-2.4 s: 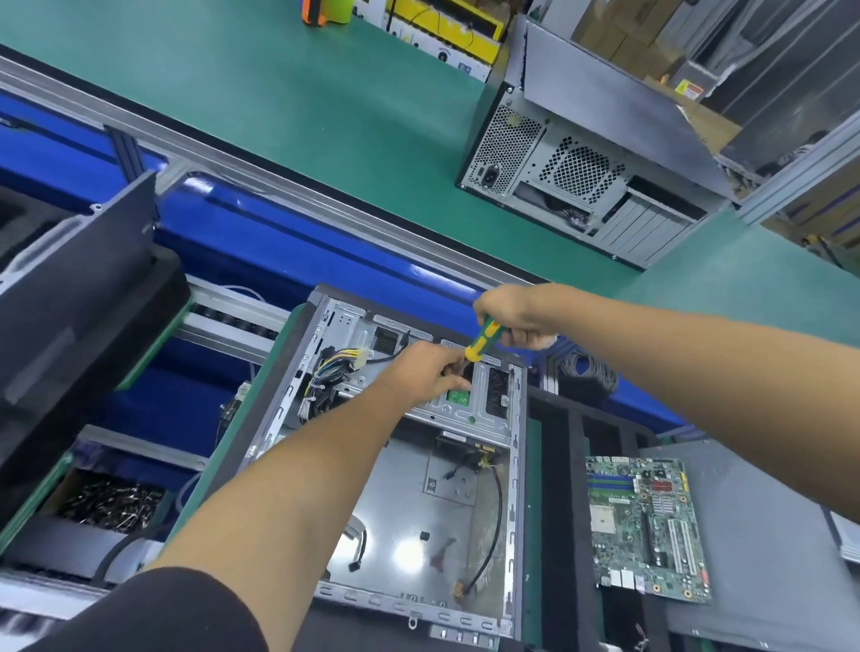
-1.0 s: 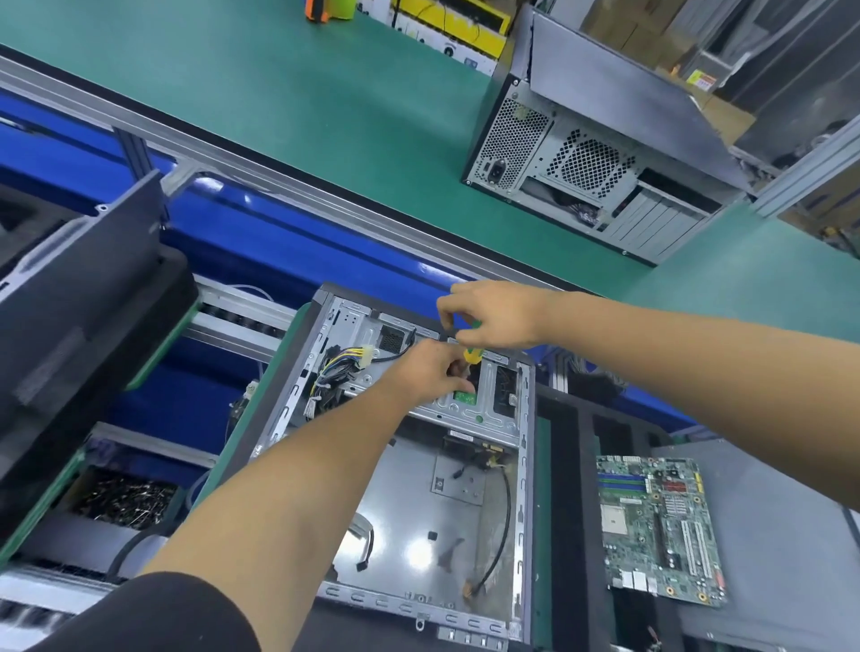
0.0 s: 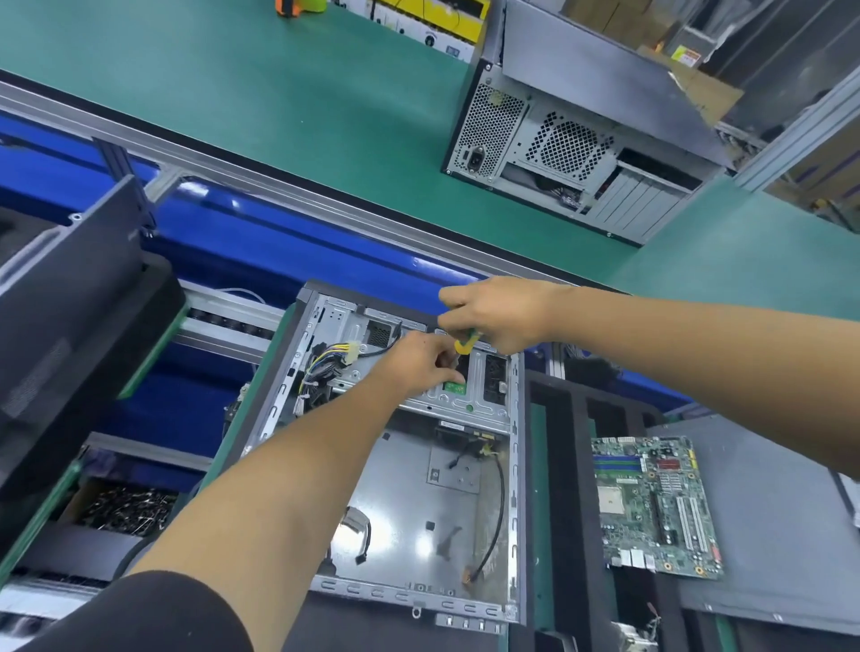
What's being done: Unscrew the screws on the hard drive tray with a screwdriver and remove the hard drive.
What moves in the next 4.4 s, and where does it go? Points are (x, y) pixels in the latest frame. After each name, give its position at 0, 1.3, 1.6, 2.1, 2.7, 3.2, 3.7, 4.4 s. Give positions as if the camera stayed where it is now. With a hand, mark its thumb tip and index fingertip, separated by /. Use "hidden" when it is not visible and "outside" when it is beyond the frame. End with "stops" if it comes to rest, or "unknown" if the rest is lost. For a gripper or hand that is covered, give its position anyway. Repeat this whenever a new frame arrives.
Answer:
right hand: (492, 329)/(467, 334) (468, 341)/(445, 330) (473, 301)/(484, 316) (479, 335)/(485, 327) (484, 344)/(469, 338) (484, 330)/(493, 325) (484, 324)/(453, 337) (480, 336)/(477, 333)

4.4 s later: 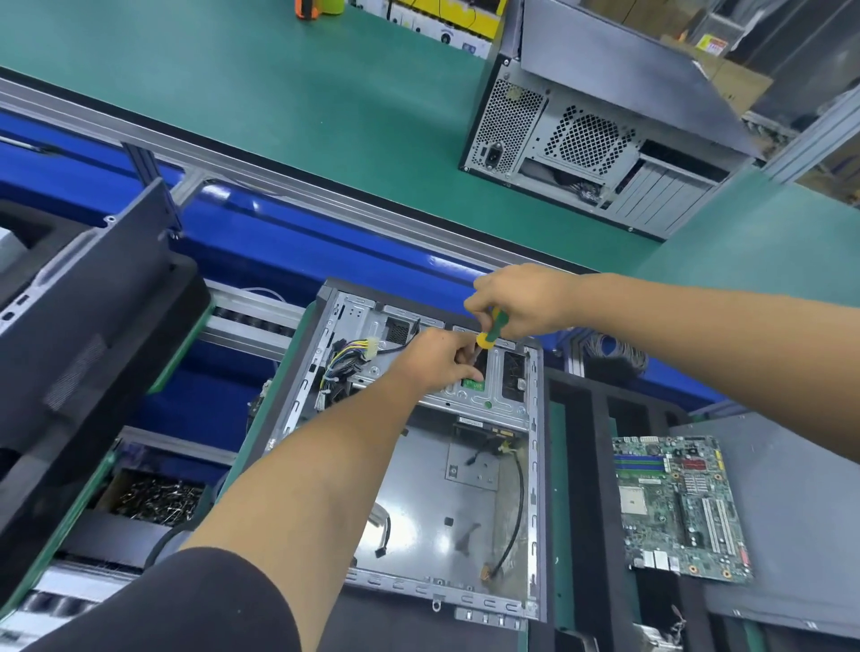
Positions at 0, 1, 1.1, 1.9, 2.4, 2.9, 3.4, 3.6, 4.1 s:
green and yellow screwdriver: (489, 335) (505, 340) (505, 341) (506, 354) (510, 355) (511, 352) (511, 348) (500, 336) (494, 329)
left hand: (483, 377)/(464, 362) (468, 374)/(468, 363) (463, 369)/(468, 361) (462, 371)/(465, 362) (459, 367)/(462, 357) (460, 364)/(460, 360) (464, 357)/(464, 352) (469, 362)/(472, 361) (463, 356)/(462, 361)
right hand: (499, 332)/(495, 330) (538, 330)/(520, 340) (538, 332)/(520, 342) (537, 342)/(517, 353) (539, 345)/(519, 354) (532, 344)/(515, 351) (535, 334)/(515, 343) (521, 323)/(503, 318) (512, 319)/(500, 311)

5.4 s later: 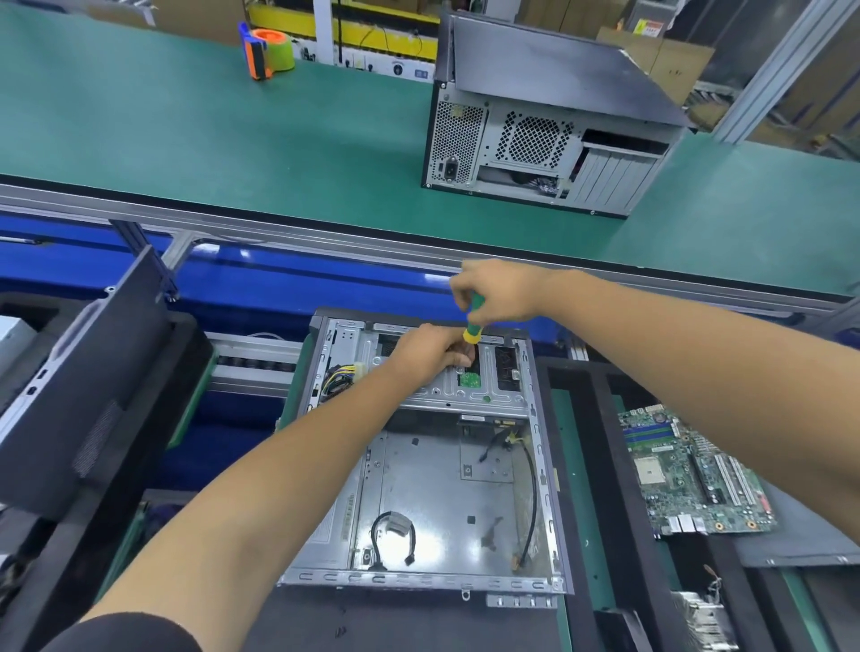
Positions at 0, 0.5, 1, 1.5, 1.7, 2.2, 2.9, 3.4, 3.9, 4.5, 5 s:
right hand: (472, 318)/(470, 309) (483, 294)/(488, 296) (466, 306)/(462, 298) (466, 306)/(474, 304) (478, 308)/(468, 322) (472, 306)/(446, 306) (461, 303)/(459, 294) (460, 312)/(463, 302) (463, 310)/(466, 303) (478, 302)/(478, 298) (467, 297)/(467, 295)

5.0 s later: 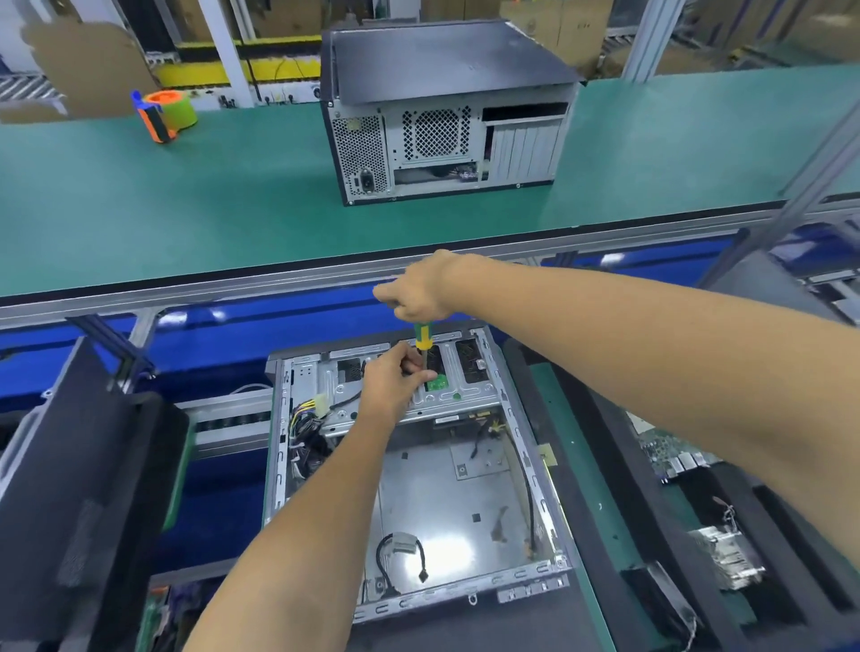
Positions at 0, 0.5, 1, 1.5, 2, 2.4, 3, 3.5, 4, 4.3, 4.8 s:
green and yellow screwdriver: (423, 339) (417, 336) (422, 333) (419, 341) (431, 336) (424, 342) (422, 340) (416, 341) (454, 322) (480, 351) (480, 362)
right hand: (402, 305)/(404, 302) (410, 305)/(402, 308) (425, 319)/(403, 311) (395, 314)/(409, 309) (431, 311)/(420, 309) (416, 316)/(403, 310) (411, 310)/(406, 308) (399, 326)/(405, 314) (455, 296)/(470, 295) (504, 338)/(509, 350) (512, 357)/(517, 362)

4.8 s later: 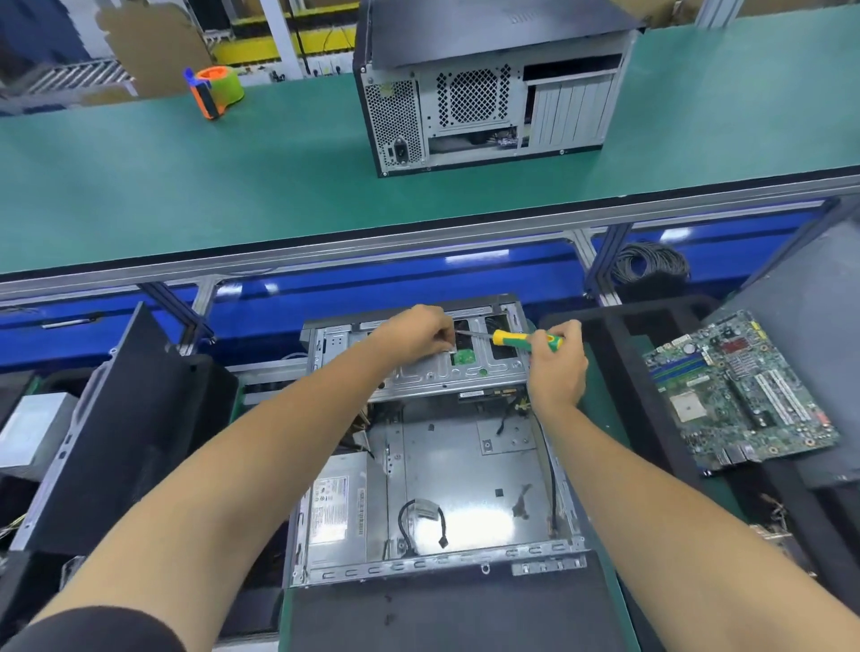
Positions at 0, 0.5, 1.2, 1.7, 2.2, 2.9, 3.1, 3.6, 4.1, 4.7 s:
green and yellow screwdriver: (508, 339) (507, 339) (507, 340) (507, 339) (507, 340) (509, 340) (507, 341) (490, 303) (469, 294) (458, 293)
right hand: (543, 334)/(547, 340) (544, 336)/(547, 343) (543, 335)/(546, 343) (543, 335)/(546, 342) (540, 335)/(545, 343) (541, 337)/(545, 343) (529, 336)/(533, 340) (502, 277)/(517, 292) (472, 257)/(491, 269) (453, 255)/(471, 266)

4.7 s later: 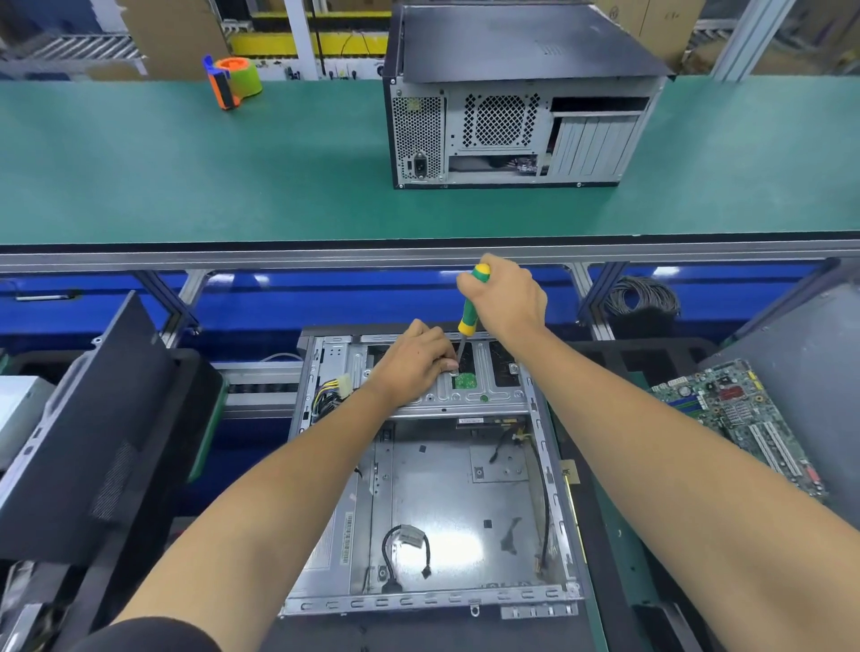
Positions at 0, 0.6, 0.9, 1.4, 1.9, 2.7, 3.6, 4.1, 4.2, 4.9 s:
green and yellow screwdriver: (469, 317) (454, 327) (452, 333) (460, 337) (459, 334) (458, 339) (464, 328) (481, 329) (488, 332) (486, 353)
left hand: (458, 363)/(451, 364) (462, 372)/(447, 366) (464, 370)/(447, 369) (456, 374)/(450, 365) (457, 375)/(450, 365) (454, 375)/(447, 365) (449, 364)/(445, 354) (444, 377)/(448, 364) (446, 379)/(446, 373) (460, 385)/(463, 381)
right hand: (468, 278)/(486, 291) (460, 307)/(443, 319) (436, 320)/(444, 324) (448, 314)/(454, 306) (447, 299)/(457, 295) (453, 318)/(452, 312) (470, 317)/(457, 314) (493, 317)/(478, 313) (503, 320)/(486, 316) (488, 321)/(496, 319)

